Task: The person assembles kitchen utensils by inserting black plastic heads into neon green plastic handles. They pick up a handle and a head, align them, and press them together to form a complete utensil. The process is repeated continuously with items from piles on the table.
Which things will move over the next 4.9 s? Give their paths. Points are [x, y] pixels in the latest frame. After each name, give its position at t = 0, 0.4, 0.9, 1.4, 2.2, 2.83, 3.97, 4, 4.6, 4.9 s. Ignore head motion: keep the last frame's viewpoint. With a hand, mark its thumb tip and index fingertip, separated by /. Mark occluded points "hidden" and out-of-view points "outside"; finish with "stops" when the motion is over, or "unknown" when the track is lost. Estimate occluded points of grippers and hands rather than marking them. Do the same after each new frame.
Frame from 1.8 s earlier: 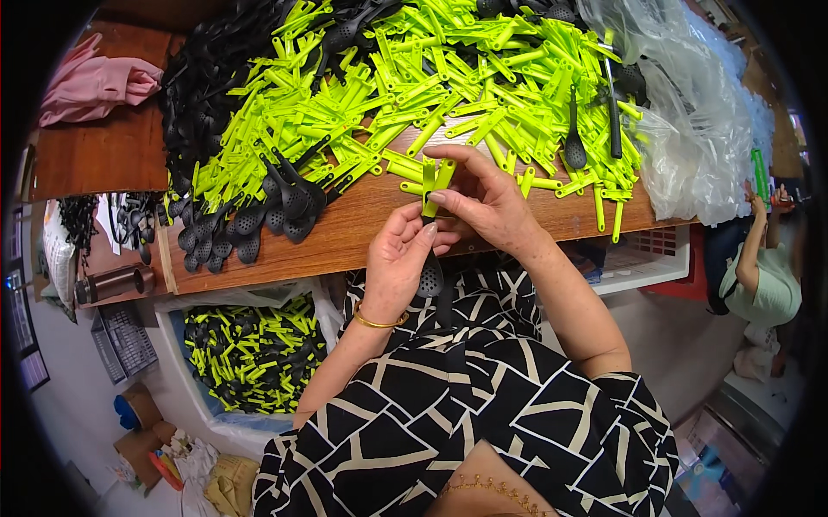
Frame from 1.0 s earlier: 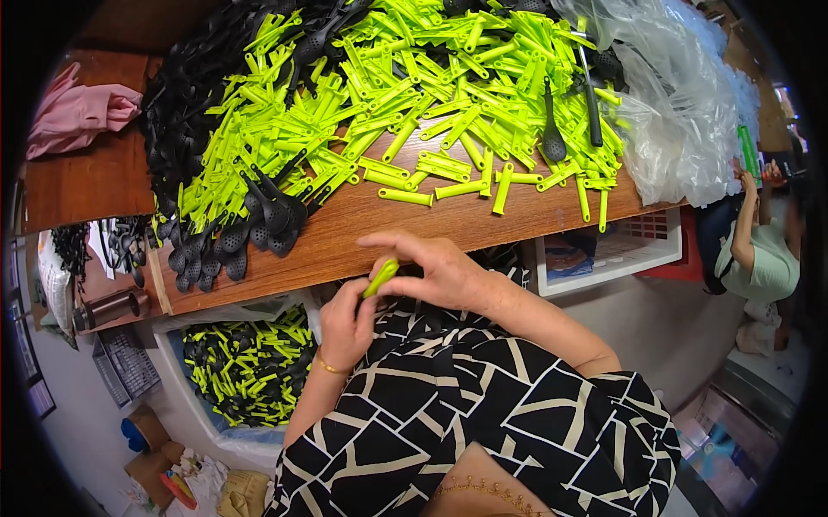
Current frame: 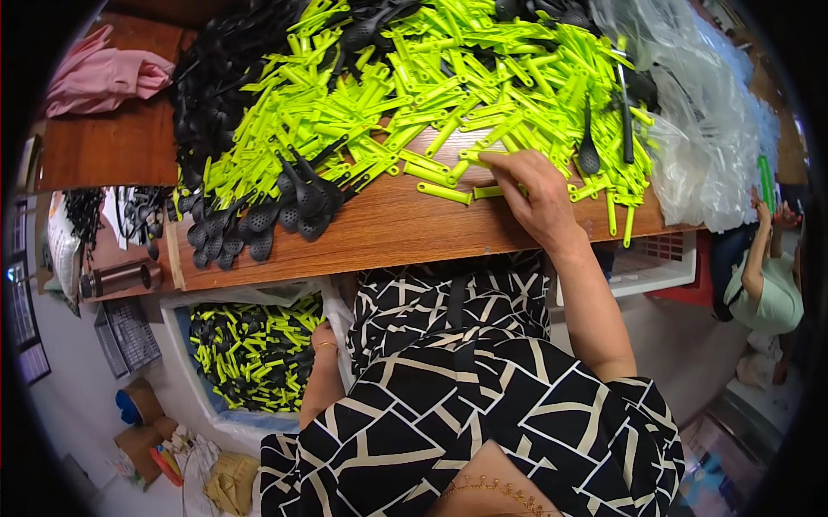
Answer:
black slotted spoon head: [589, 147] [589, 147] [585, 148] [495, 102] [447, 225] [427, 298] [429, 295] [429, 294] [437, 297] [437, 303]
neon green handle half: [484, 156] [470, 226] [476, 222] [482, 217] [490, 214] [449, 238] [428, 227] [426, 224] [439, 222] [443, 233]
neon green handle half: [486, 157] [486, 157] [486, 157] [486, 157] [486, 157] [486, 157] [480, 153] [476, 150] [449, 228] [444, 232]
left hand: [333, 323]/[331, 322] [213, 283]/[214, 284] [591, 129]/[569, 117] [491, 112]/[499, 109] [465, 229]/[463, 215] [434, 279]/[440, 273] [431, 267]/[433, 251] [431, 261]/[432, 245] [442, 262]/[444, 241] [444, 261]/[449, 251]
right hand: [498, 176]/[487, 157] [473, 235]/[463, 221] [474, 228]/[476, 212] [483, 222]/[482, 209] [495, 221]/[491, 208] [466, 263]/[452, 254] [488, 165]/[482, 151] [486, 159]/[479, 147] [450, 235]/[449, 199] [446, 241]/[442, 207]

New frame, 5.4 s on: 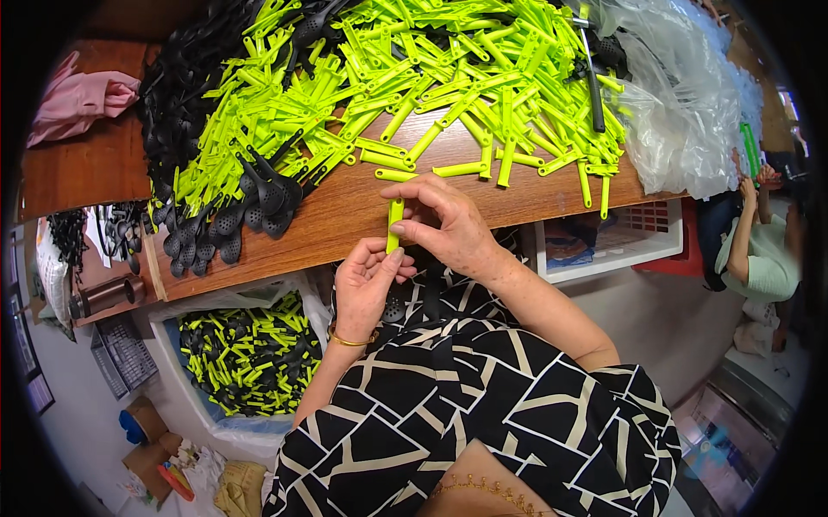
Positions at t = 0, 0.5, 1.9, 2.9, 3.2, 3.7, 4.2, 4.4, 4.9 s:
black slotted spoon head: [392, 295] [396, 295] [298, 339] [312, 312] hidden hidden hidden hidden hidden
neon green handle half: [393, 226] [396, 224] [289, 315] [327, 282] [312, 348] hidden hidden hidden hidden
neon green handle half: [395, 225] [404, 222] [290, 314] [331, 282] [312, 348] hidden hidden hidden hidden
neon green handle half: [396, 174] [396, 174] [396, 174] [396, 174] [399, 178] [416, 189] [433, 192] [461, 184] [462, 161]
black slotted spoon head: [316, 23] [316, 23] [316, 23] [316, 23] [316, 23] [316, 23] [350, 0] [336, 2] [417, 184]
left hand: [398, 253]/[399, 244] [403, 254]/[403, 241] [297, 326]/[295, 322] [319, 302]/[314, 288] [315, 359]/[313, 359] [193, 288]/[177, 292] [348, 3]/[333, 1] [340, 9]/outside [429, 188]/[434, 172]
right hand: [399, 229]/[389, 198] [406, 224]/[398, 193] [419, 200]/[414, 186] [392, 257]/[388, 241] [409, 188]/[408, 177] [427, 188]/[416, 181] [443, 188]/[431, 174] [458, 188]/[459, 174] [457, 169]/[459, 144]

